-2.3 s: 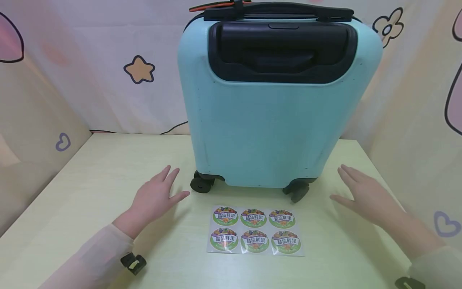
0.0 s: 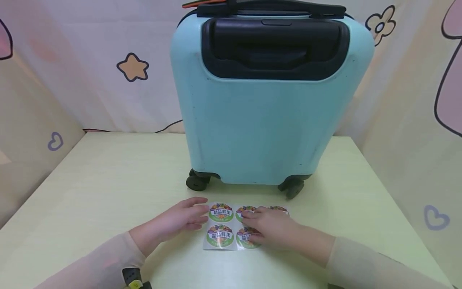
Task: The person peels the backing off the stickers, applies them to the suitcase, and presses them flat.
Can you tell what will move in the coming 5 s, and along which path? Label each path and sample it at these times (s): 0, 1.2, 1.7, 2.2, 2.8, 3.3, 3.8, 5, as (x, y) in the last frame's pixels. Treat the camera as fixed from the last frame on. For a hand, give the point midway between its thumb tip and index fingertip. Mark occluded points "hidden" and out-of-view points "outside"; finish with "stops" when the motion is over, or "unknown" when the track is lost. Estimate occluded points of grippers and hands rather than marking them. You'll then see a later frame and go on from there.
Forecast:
oval fruit sticker: (221, 213) (229, 205) (227, 207) (227, 208) (226, 209) (231, 206) (233, 206) (244, 195)
oval fruit sticker: (220, 235) (229, 234) (229, 235) (231, 236) (231, 236) (232, 235) (230, 234) (220, 234)
left hand: (212, 199) (223, 211) (227, 212) (229, 213) (229, 212) (227, 210) (224, 210) (214, 209)
right hand: (246, 224) (230, 212) (229, 212) (229, 211) (230, 212) (232, 210) (238, 205) (256, 191)

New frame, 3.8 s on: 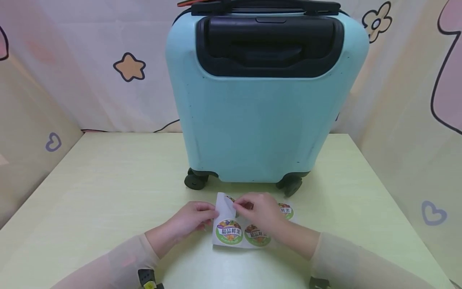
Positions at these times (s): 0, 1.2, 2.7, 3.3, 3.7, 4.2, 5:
oval fruit sticker: (232, 205) (242, 194) (240, 176) (236, 174) (233, 166) (229, 156) (206, 111)
oval fruit sticker: (229, 232) (218, 232) stops
left hand: (222, 208) (213, 208) (232, 178) (225, 173) (221, 165) (212, 152) (184, 103)
right hand: (236, 204) (254, 190) (238, 179) (251, 171) (251, 167) (247, 157) (226, 115)

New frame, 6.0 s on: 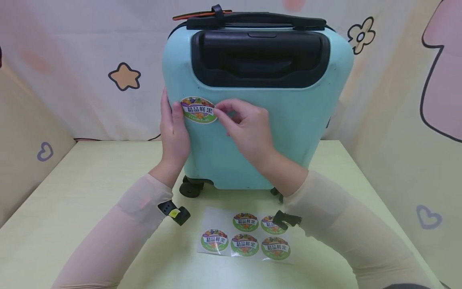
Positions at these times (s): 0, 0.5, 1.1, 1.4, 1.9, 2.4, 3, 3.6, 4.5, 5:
left hand: (181, 96) (179, 96) (183, 93) (184, 93) (187, 93) (190, 89) stops

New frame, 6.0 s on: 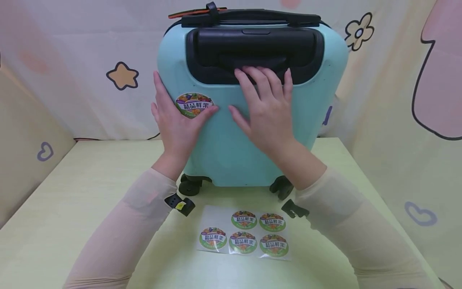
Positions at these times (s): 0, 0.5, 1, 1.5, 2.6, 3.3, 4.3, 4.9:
left hand: (192, 92) (188, 91) (193, 91) (187, 91) (174, 89) (178, 93) (190, 97) (188, 88)

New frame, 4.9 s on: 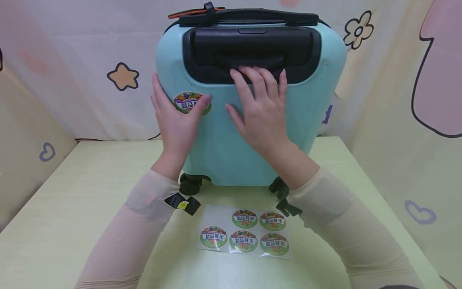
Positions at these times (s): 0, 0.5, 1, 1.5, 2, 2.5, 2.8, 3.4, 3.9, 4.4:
left hand: (187, 88) (180, 85) (176, 88) (189, 91) (177, 89) (188, 96) (180, 94) (176, 100) (180, 129) (184, 155)

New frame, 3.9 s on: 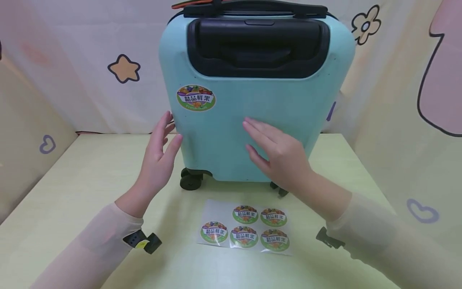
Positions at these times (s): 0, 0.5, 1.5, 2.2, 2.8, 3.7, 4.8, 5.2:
oval fruit sticker: (214, 232) (214, 232) (214, 232) (215, 232) (222, 237) (227, 228) (234, 227) (236, 223)
left hand: (182, 124) (186, 150) (202, 203) (201, 207) (214, 224) (228, 224) (222, 227) (217, 227)
right hand: (246, 138) (247, 164) (240, 214) (237, 233) (234, 231) (228, 232) (238, 218) (243, 214)

